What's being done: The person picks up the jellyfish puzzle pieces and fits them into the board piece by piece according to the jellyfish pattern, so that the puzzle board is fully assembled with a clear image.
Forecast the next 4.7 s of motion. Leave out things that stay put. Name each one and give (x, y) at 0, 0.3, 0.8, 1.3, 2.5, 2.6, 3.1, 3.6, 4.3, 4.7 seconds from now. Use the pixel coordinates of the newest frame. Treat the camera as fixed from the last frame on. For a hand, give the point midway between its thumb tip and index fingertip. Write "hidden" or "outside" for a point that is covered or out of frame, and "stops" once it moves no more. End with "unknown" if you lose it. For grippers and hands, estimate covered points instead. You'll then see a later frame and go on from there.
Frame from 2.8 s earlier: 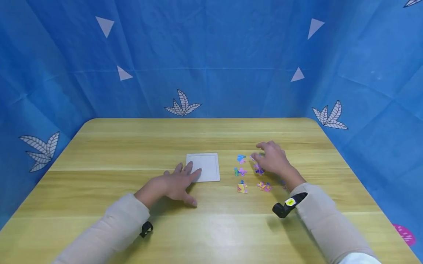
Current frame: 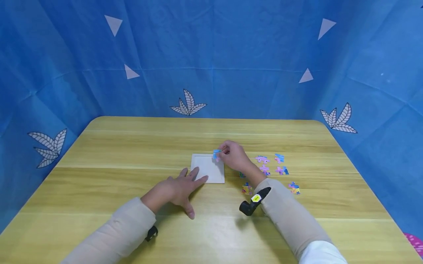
blue corner puzzle piece with pink tab: (217, 155) (210, 156) (200, 158) stops
right hand: (219, 152) (213, 153) (204, 154) (200, 157) (201, 157) (201, 157) (201, 158) (202, 157) (216, 149) (236, 149)

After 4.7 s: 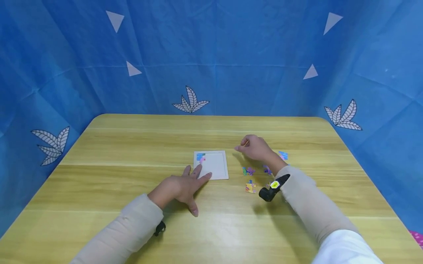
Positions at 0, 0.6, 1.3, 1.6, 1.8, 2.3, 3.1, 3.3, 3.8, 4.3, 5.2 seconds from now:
pink jellyfish face puzzle piece: (265, 157) (265, 157) (264, 155) (264, 154) (263, 152) (248, 150) (227, 152) (222, 152) (213, 155) (207, 156) (207, 157)
right hand: (239, 147) (263, 153) (265, 157) (264, 155) (262, 151) (247, 149) (227, 150) (223, 150) (216, 151) (211, 152) (211, 153)

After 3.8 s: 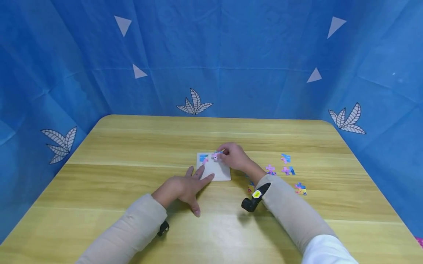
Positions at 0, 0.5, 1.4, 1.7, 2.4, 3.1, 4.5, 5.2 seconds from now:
right hand: (219, 153) (213, 153) (214, 154) (214, 156) (216, 158) (216, 157) (252, 151) (272, 153)

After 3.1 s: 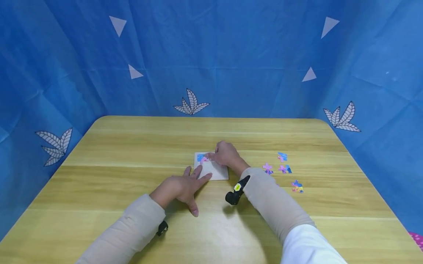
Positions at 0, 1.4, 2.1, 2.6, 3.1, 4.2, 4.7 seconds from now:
right hand: (213, 156) (249, 150) (268, 152) (280, 154) (285, 156) stops

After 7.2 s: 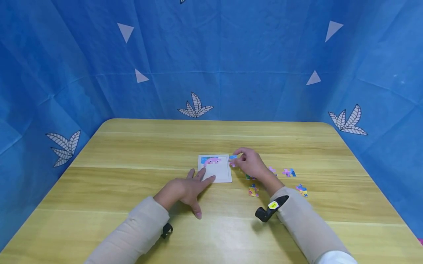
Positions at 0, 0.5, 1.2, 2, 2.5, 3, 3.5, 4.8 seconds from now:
blue and pink corner puzzle piece: (233, 160) (228, 160) (223, 160) stops
right hand: (233, 158) (229, 158) (225, 158) (224, 157) (224, 157) (224, 158) (224, 157) (246, 167)

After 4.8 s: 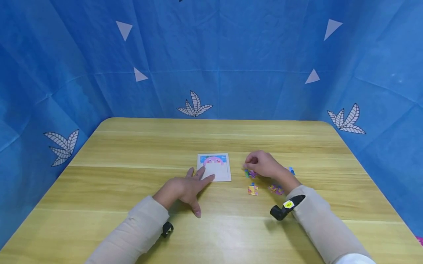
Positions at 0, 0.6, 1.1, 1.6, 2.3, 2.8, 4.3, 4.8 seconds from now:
green and pink edge puzzle piece: (251, 174) (250, 174) (249, 173) (249, 171) (248, 170) (239, 168) (210, 165) (206, 167)
right hand: (246, 165) (248, 171) (248, 172) (248, 171) (247, 168) (237, 164) (213, 163) (209, 164)

